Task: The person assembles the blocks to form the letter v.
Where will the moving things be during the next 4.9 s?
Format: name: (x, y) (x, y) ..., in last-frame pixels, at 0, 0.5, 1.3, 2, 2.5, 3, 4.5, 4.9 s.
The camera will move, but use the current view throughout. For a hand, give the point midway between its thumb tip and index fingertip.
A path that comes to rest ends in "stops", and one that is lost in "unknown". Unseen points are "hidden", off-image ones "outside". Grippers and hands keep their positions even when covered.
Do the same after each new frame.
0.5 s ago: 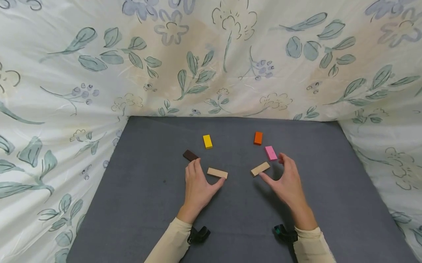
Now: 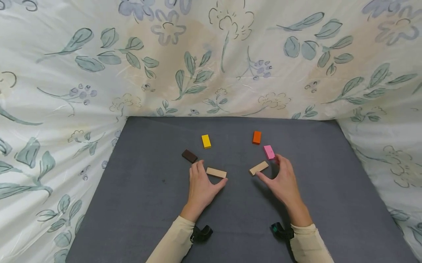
plain wooden block: (259, 168) (259, 168) (259, 168) (259, 168) (256, 169) (249, 170) (238, 175) (237, 176)
left hand: (216, 170) (218, 172) (218, 173) (217, 173) (219, 172) (221, 172) (226, 175) (226, 175)
right hand: (269, 165) (264, 168) (261, 169) (262, 169) (259, 170) (252, 171) (239, 177) (239, 177)

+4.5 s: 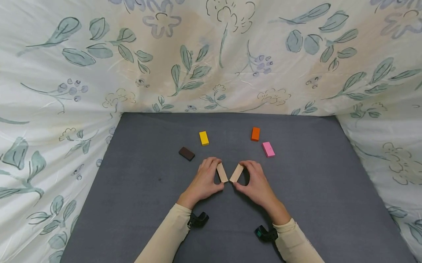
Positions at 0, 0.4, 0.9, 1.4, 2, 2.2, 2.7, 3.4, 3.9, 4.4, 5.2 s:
left hand: (224, 173) (224, 172) (224, 172) (224, 172) (226, 171) (231, 176) (236, 186) (237, 189) (238, 190) unknown
right hand: (238, 174) (238, 175) (237, 174) (237, 174) (239, 171) (243, 168) (253, 164) (253, 164) (270, 156) (281, 149) (281, 144)

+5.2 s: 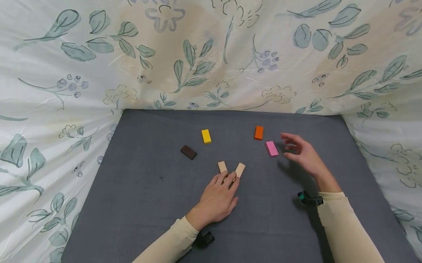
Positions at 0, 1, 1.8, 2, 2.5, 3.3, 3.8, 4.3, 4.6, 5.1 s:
pink block: (272, 148) (272, 148) (271, 149) (271, 149) (271, 148) (270, 148) (269, 148) (267, 149) (264, 150) (261, 150)
right hand: (285, 144) (278, 147) (276, 148) (277, 148) (276, 148) (275, 148) (275, 149) (272, 150) (270, 151) (267, 151)

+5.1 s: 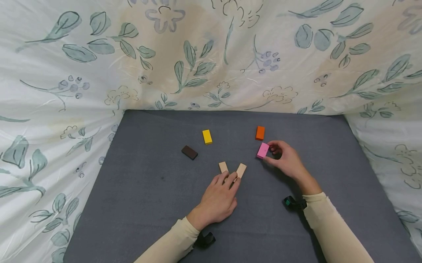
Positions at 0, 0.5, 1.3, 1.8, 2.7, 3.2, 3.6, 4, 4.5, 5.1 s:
pink block: (262, 150) (258, 150) (250, 155) (248, 156) stops
right hand: (268, 152) (264, 152) (255, 156) (253, 158) (252, 160) (253, 159) (253, 159) (253, 158) (259, 151) (269, 137)

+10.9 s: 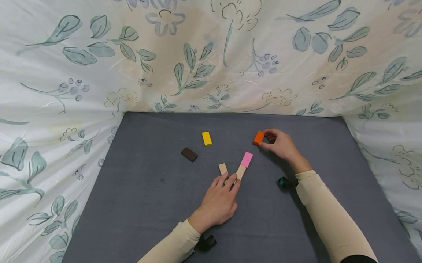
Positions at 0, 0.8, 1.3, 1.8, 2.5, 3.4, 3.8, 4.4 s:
orange block: (258, 138) (255, 140) (255, 141) (255, 143) (254, 145) stops
right hand: (264, 138) (261, 141) (261, 142) (261, 143) (259, 146) stops

